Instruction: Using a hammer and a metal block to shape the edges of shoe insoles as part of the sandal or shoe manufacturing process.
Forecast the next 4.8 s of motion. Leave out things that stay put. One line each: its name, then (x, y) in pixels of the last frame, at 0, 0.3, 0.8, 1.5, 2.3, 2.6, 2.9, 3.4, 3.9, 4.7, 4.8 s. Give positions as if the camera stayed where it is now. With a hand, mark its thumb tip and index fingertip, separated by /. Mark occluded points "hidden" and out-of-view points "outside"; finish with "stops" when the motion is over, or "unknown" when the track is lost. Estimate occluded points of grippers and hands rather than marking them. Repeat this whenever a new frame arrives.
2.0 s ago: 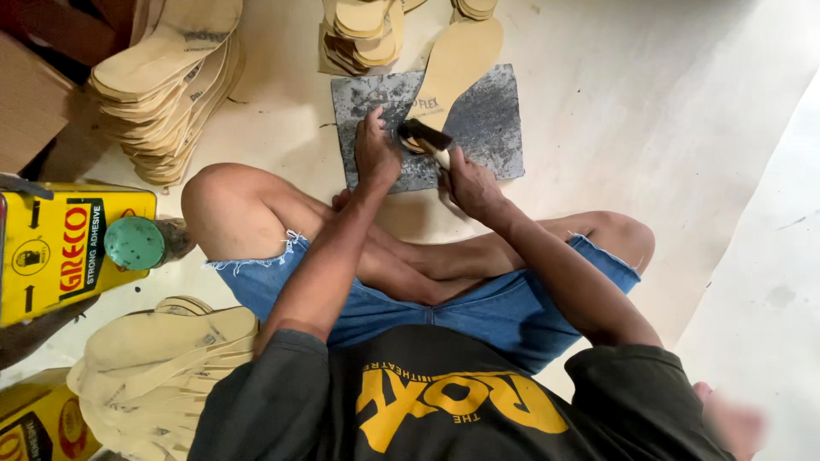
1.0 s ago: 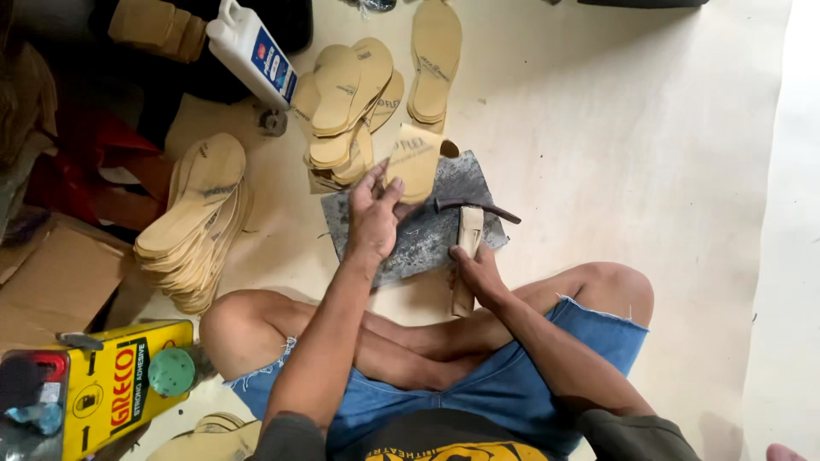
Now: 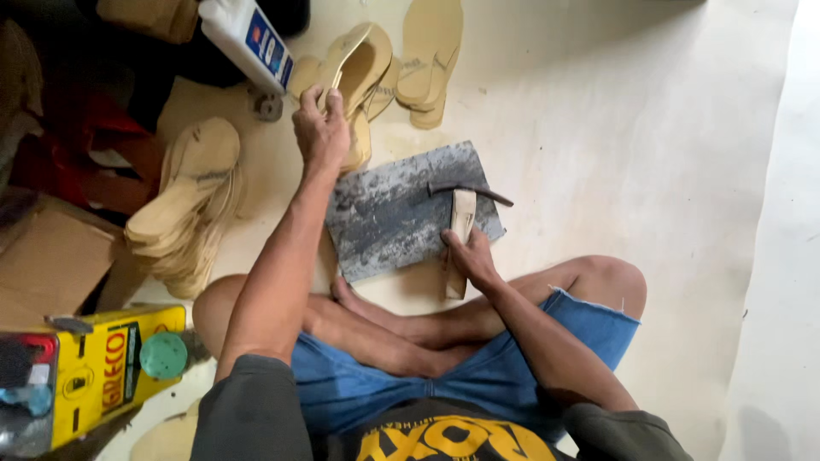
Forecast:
hammer with pale wooden handle: (463, 223) (492, 213) (437, 199) (422, 204) (452, 208) (443, 226) (438, 239) (421, 250) (403, 216) (435, 230) (430, 212)
tan shoe insole: (341, 67) (414, 174) (409, 167) (408, 168) (415, 174) (415, 176) (410, 181) (411, 183) (408, 177) stops
left hand: (339, 92)/(324, 89) (423, 238)/(400, 210) (420, 230)/(401, 210) (418, 229)/(397, 217) (407, 233)/(399, 218) (392, 234)/(399, 221) (372, 242)/(381, 208) (363, 234)/(350, 210) (400, 239)/(352, 209) (399, 243)/(372, 215) (400, 239)/(369, 211)
right hand: (442, 232)/(448, 241) (467, 224)/(479, 224) (429, 221)/(439, 202) (421, 227)/(431, 218) (450, 231)/(464, 222) (450, 247)/(458, 236) (448, 255)/(450, 243) (437, 262)/(438, 254) (412, 236)/(416, 225) (439, 248)/(444, 231) (441, 235)/(447, 228)

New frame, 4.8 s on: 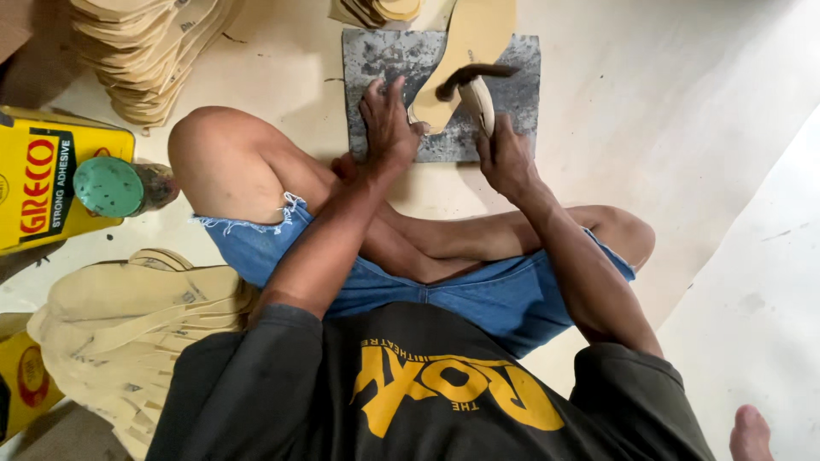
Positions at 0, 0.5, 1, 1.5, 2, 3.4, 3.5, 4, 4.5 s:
hammer with pale wooden handle: (479, 105) (467, 144) (489, 128) (490, 100) (516, 142) (529, 137) (525, 132) (461, 77) (497, 97)
tan shoe insole: (468, 54) (471, 53) (472, 51) (471, 50) outside hidden hidden hidden hidden
tan shoe insole: hidden hidden hidden hidden outside (462, 50) (460, 47) (462, 40) (460, 48)
left hand: (424, 128)/(402, 81) (437, 121)/(399, 77) (430, 132)/(396, 87) (425, 130)/(407, 102) outside (446, 141)/(440, 112) (443, 132)/(431, 106) stops
right hand: (482, 136)/(491, 131) (469, 163)/(480, 146) (475, 152)/(490, 146) (486, 125)/(484, 133) (487, 144)/(484, 151) (507, 151)/(512, 156) (504, 144)/(518, 139) (451, 110)/(469, 101) (484, 121)/(498, 114)

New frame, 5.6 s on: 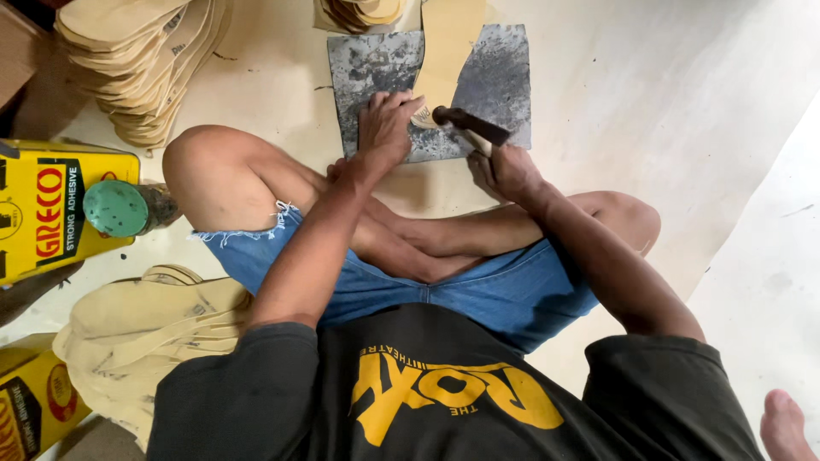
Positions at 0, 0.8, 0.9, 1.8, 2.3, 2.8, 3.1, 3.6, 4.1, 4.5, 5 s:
hammer with pale wooden handle: (478, 142) (453, 128) (442, 141) (462, 66) (474, 111) (519, 132) (516, 122) (514, 115) (517, 110) (497, 7) (566, 79)
tan shoe insole: (446, 49) (442, 51) (441, 54) (444, 53) (448, 41) (446, 28) outside outside outside stops
tan shoe insole: hidden hidden hidden hidden hidden outside outside outside outside (420, 129) (440, 47)
left hand: (403, 129)/(423, 100) (383, 128)/(402, 77) (394, 131)/(399, 73) (421, 126)/(381, 67) (421, 124)/(397, 85) (419, 92)/(403, 59) outside outside outside (444, 174)/(404, 136) (445, 129)/(424, 83)
right hand: (479, 156)/(471, 134) (456, 147)/(469, 108) (449, 153)/(460, 141) (465, 100)/(473, 99) (475, 140)/(493, 133) (499, 138)/(499, 141) (496, 127)/(495, 133) (491, 121)/(487, 138) (495, 119)/(492, 126) (481, 40)/(495, 34) (545, 95)/(560, 84)

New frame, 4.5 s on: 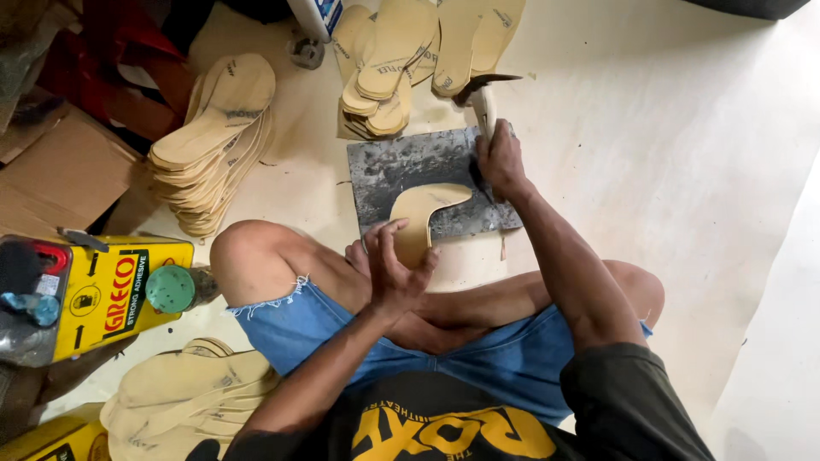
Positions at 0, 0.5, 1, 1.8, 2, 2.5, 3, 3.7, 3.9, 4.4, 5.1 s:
hammer with pale wooden handle: (486, 113) (552, 165) (469, 168) (476, 182) (473, 172) (465, 222) (452, 216) (441, 181) (442, 157) (461, 200) (509, 199)
tan shoe insole: (418, 215) (440, 146) (439, 148) (441, 144) (445, 145) (441, 148) (443, 149) (446, 143) (441, 148) (446, 149) (443, 140)
left hand: (440, 251)/(406, 220) (449, 211)/(428, 174) (438, 206)/(423, 185) (432, 200)/(424, 182) (427, 203)/(423, 183) (398, 215)/(411, 177) (392, 207)/(389, 168) (421, 200)/(381, 169) (419, 203)/(380, 169) (408, 206)/(410, 190) (417, 180)/(403, 165)
right hand: (474, 138)/(487, 132) (534, 179)/(547, 168) (458, 186)/(471, 167) (465, 201)/(475, 197) (468, 197)/(479, 194) (470, 234)/(478, 224) (454, 230)/(458, 220) (444, 199)/(452, 195) (445, 179)/(454, 179) (468, 225)/(478, 219) (500, 205)/(494, 210)

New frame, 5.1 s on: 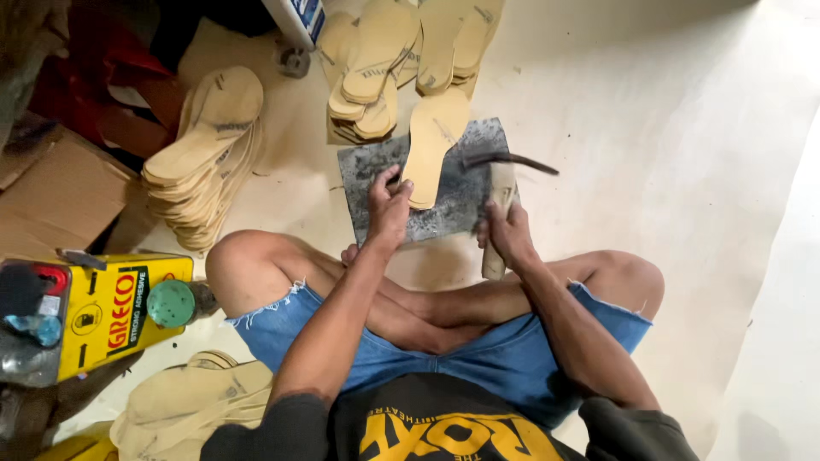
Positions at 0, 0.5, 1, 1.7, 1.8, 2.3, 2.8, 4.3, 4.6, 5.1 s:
hammer with pale wooden handle: (501, 195) (501, 188) (502, 187) (484, 172) (477, 167) (457, 189) (475, 187) (430, 185) (439, 176) (439, 179)
tan shoe insole: (432, 141) (446, 3) (438, 16) hidden hidden hidden hidden hidden hidden hidden
tan shoe insole: (374, 49) (374, 49) (378, 37) (450, 152) (449, 153) (455, 151) (456, 152) (450, 151) (452, 151) (457, 153)
left hand: (408, 182)/(394, 168) (423, 22)/(408, 2) (376, 90)/(370, 71) (435, 205)/(420, 184) (433, 207)/(421, 186) (436, 203)/(420, 186) (415, 197)/(419, 188) (413, 201)/(374, 167) (420, 192)/(373, 167) (390, 191)/(369, 171)
right hand: (493, 201)/(488, 207) (488, 191)/(488, 203) (484, 194)/(483, 203) (472, 190)/(485, 177) (464, 188)/(478, 172) (447, 211)/(459, 202) (476, 209)/(491, 204) (435, 203)/(442, 202) (443, 194)/(449, 199) (443, 204)/(450, 199)

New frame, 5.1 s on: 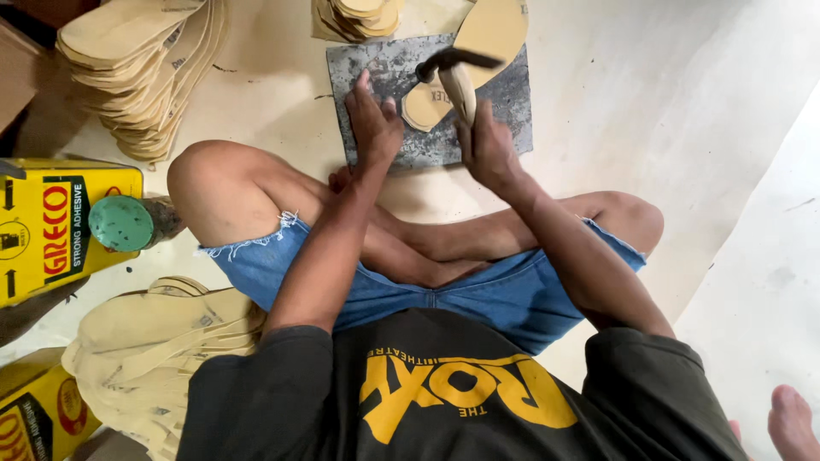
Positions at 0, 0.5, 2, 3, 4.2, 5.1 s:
hammer with pale wooden handle: (457, 90) (475, 114) (470, 105) (529, 127) (450, 96) (499, 93)
tan shoe insole: (471, 61) (470, 59) (466, 55) outside hidden hidden
tan shoe insole: outside outside outside outside (460, 44) (458, 50)
left hand: (388, 101)/(364, 72) (434, 131)/(409, 74) (411, 107)/(389, 65) outside (441, 135)/(433, 106) (441, 129)/(427, 103)
right hand: (459, 121)/(466, 116) (482, 143)/(496, 139) (471, 128)/(470, 130) (508, 128)/(502, 137) (444, 122)/(461, 113) (489, 123)/(502, 119)

